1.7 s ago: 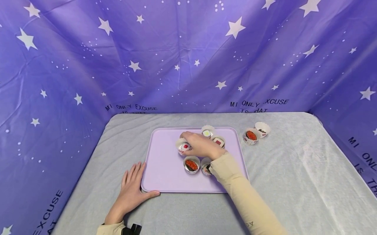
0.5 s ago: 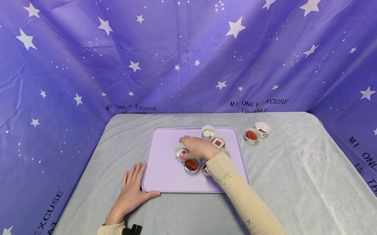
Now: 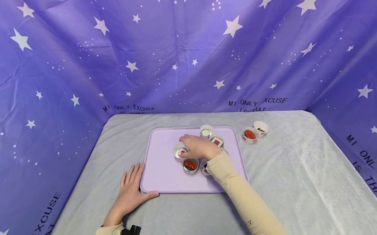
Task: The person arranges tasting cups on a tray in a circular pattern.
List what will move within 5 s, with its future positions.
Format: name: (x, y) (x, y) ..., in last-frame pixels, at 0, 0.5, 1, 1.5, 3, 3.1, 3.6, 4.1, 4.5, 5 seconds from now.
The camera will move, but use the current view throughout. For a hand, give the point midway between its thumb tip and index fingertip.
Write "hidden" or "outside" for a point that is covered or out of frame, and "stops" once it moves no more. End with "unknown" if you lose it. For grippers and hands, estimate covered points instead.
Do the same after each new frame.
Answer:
right hand: (182, 150) (191, 142) (204, 139) (220, 135) (262, 129) (263, 129) (265, 128) (263, 128) (263, 127) (266, 123)

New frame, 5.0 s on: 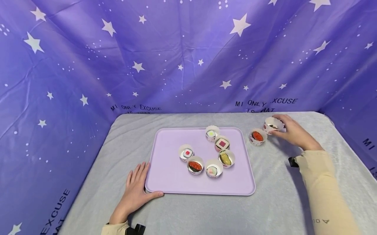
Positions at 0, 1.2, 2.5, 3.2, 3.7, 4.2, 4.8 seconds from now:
paper cup with dark sushi piece: (273, 125) (247, 119) (203, 126) (191, 134) (189, 136) (186, 140) (186, 140)
right hand: (275, 124) (248, 118) (203, 126) (191, 134) (189, 138) (188, 139) (197, 132)

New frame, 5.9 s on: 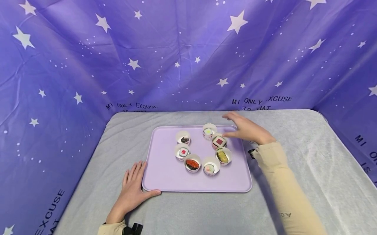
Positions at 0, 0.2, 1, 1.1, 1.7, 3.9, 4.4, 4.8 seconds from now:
paper cup with red roe sushi: (253, 134) (253, 134) (253, 134) (253, 134) (253, 134) (208, 124) (198, 126) (194, 127)
right hand: (226, 125) (231, 126) (249, 132) (250, 132) (253, 134) (207, 125) (196, 128) (194, 128)

